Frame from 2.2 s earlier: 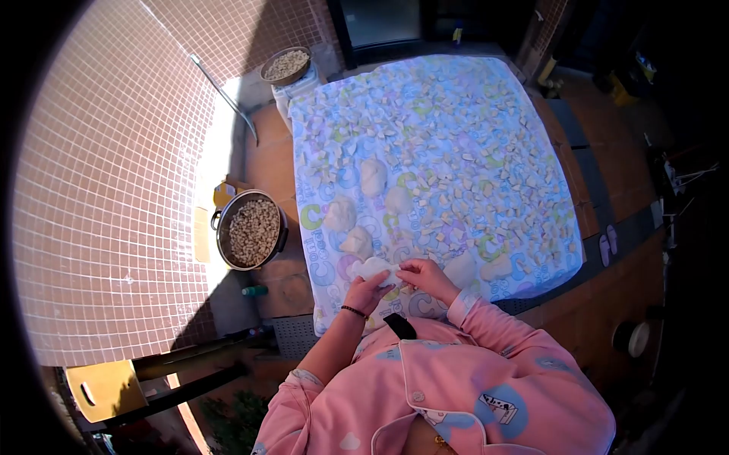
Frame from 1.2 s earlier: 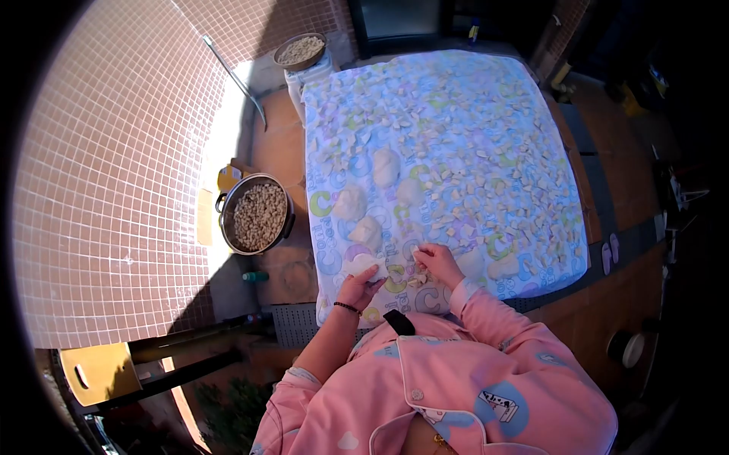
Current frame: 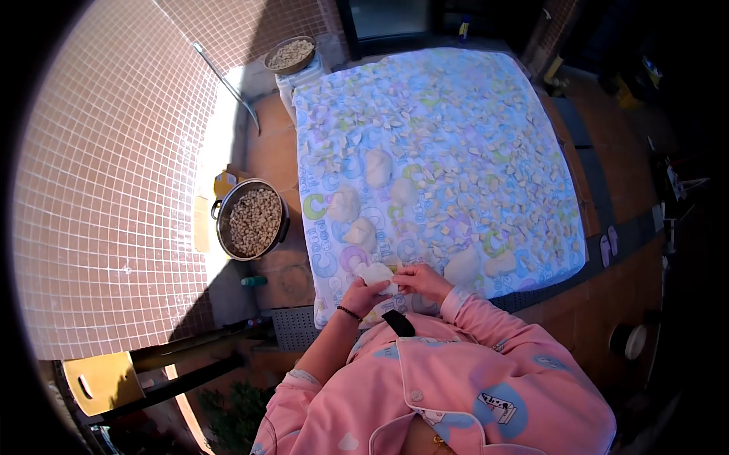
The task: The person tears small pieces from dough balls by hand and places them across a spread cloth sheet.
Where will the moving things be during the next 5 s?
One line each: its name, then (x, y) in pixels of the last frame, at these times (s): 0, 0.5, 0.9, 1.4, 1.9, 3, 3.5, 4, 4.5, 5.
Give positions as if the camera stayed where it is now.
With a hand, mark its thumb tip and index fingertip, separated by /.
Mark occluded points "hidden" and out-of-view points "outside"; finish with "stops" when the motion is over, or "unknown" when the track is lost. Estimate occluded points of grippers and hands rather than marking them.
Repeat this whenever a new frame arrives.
partly torn white dough piece: (377, 275) (369, 272) (372, 274) (372, 275) (362, 280) (369, 274) (362, 277) (374, 272) (373, 272) (367, 274)
left hand: (385, 283)/(386, 273) (378, 277)/(375, 267) (378, 277)/(375, 268) (377, 277)/(378, 271) (366, 281)/(368, 274) (373, 278)/(376, 270) (370, 279)/(369, 272) (381, 277)/(380, 269) (380, 277)/(381, 268) (372, 281)/(369, 270)
right hand: (396, 278)/(394, 282) (418, 253)/(419, 254) (413, 259)/(415, 255) (389, 278)/(389, 277) (385, 273)/(382, 273) (385, 273)/(383, 276) (395, 232)/(398, 229) (386, 265)/(386, 267) (402, 248)/(400, 254) (415, 216)/(417, 214)

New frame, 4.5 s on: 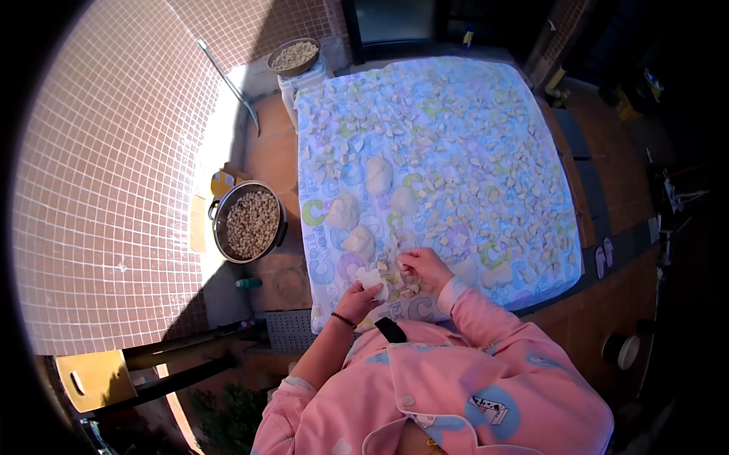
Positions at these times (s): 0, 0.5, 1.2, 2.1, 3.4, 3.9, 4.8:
partly torn white dough piece: (371, 281) (366, 283) (366, 291) (365, 293) (351, 300) stops
left hand: (378, 286)/(379, 277) (370, 290)/(367, 279) (369, 298)/(370, 288) (367, 299)/(367, 291) (358, 302)/(356, 296) (350, 303)/(346, 298) (354, 305)/(354, 298)
right hand: (401, 258)/(399, 263) (414, 226)/(416, 223) (378, 289)/(378, 294) (368, 287)/(369, 289) (358, 297)/(358, 297) (359, 290)/(358, 285) (355, 301)/(360, 302)

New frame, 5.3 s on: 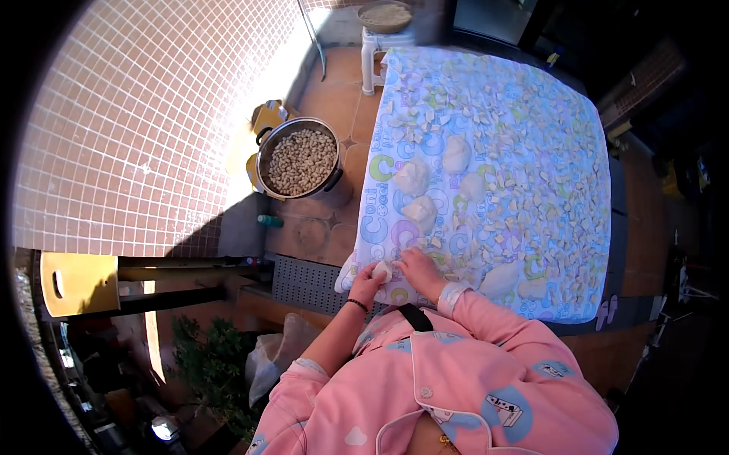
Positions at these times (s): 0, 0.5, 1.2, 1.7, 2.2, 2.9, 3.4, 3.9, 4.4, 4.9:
partly torn white dough piece: (382, 272) (386, 279) (380, 270) (386, 272) (375, 269) (404, 283) (401, 287) (412, 286) (414, 293) (394, 284)
left hand: (385, 272)/(383, 264) (390, 282)/(391, 273) (379, 268)/(377, 262) (385, 271)/(388, 265) (375, 266)/(376, 259) (404, 286)/(406, 278) (402, 284)/(402, 278) (409, 284)/(410, 279) (412, 292)/(414, 287) (393, 284)/(394, 277)
right hand: (399, 264)/(403, 261) (394, 274)/(393, 278) (401, 236)/(405, 236) (393, 267)/(392, 268) (398, 250)/(396, 246) (412, 286)/(413, 289) (423, 277)/(423, 278) (429, 282)/(429, 284) (423, 291)/(420, 293) (410, 279)/(409, 281)

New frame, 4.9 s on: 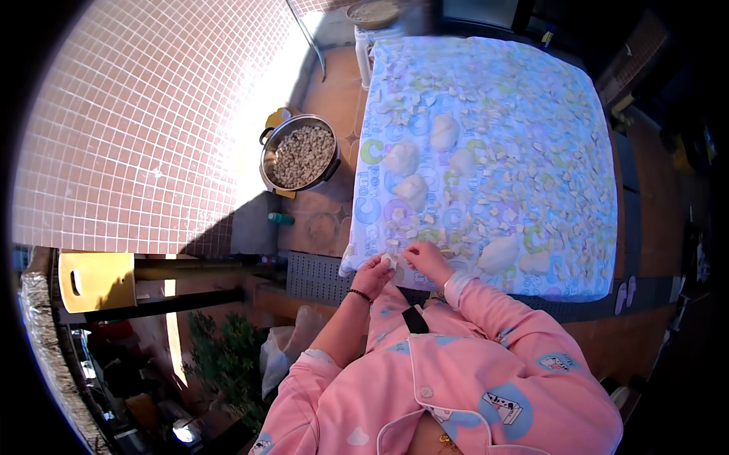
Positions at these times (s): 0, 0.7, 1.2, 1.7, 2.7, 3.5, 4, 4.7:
partly torn white dough piece: (388, 262) (388, 263) (371, 258) (375, 260) hidden hidden hidden hidden
left hand: (387, 262)/(389, 255) (386, 265)/(389, 258) (369, 258)/(371, 252) (372, 263)/(376, 259) (374, 255)/(370, 243) (372, 259)/(365, 247) (448, 279)/(457, 267) (449, 289)/(462, 276)
right hand: (403, 256)/(404, 258) (393, 261)/(395, 265) (379, 238)/(378, 228) (377, 260)/(379, 260) (387, 258)/(388, 251) (433, 255)/(436, 256) (484, 270)/(504, 247) (510, 266)/(520, 248)

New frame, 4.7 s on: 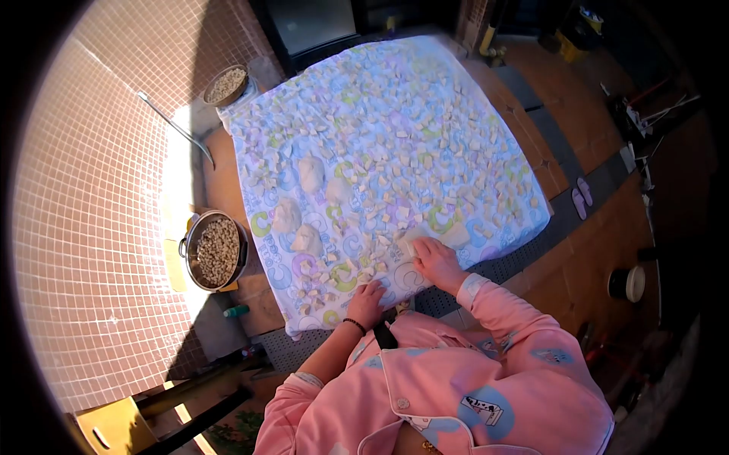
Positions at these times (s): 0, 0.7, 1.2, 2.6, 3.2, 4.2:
flat oval dough piece: (415, 242) (381, 257) (364, 273) (368, 278) (360, 282) (349, 283)
left hand: (380, 307)/(385, 290) (373, 261)/(378, 250) (360, 272)/(367, 264) (367, 276)/(370, 269) (361, 278)/(364, 270) (350, 281)/(351, 273)
right hand: (418, 260)/(417, 241) (405, 251)/(397, 249) (394, 267)/(390, 271) (393, 272)/(392, 277) (404, 247)/(406, 244) (397, 267)/(401, 263)

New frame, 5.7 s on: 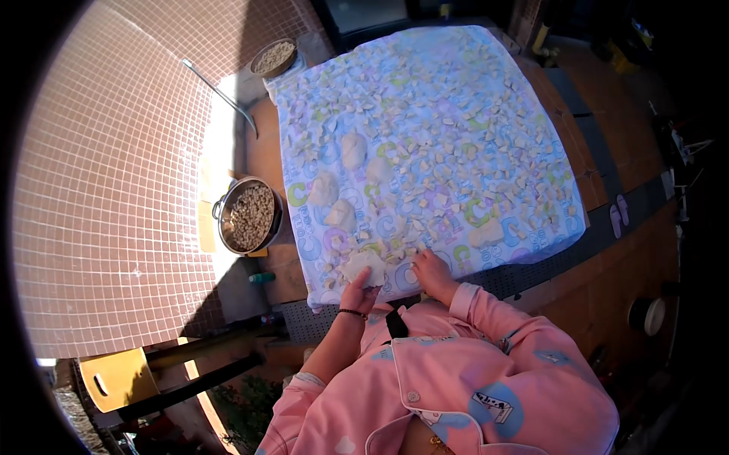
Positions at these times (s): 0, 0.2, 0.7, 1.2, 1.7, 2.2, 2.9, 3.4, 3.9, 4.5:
flat oval dough piece: (364, 268) (372, 270) (372, 275) (350, 284) (358, 287) (340, 287) (349, 292) (366, 284) (379, 269) (397, 269)
left hand: (366, 269)/(368, 264) (372, 272)/(372, 266) (372, 276)/(376, 271) (353, 285)/(352, 278) (360, 289)/(361, 281) (344, 288)/(345, 281) (353, 294)/(355, 287) (369, 287)/(374, 278) (385, 272)/(385, 263) (401, 272)/(403, 264)
right hand: (412, 268)/(416, 264) (395, 273)/(398, 275) (394, 269)/(394, 277) (391, 281)/(396, 276) (371, 280)/(376, 285) (377, 272)/(384, 269) (363, 279)/(366, 283) (380, 274)/(381, 280) (433, 261)/(440, 260) (415, 268)/(416, 267)

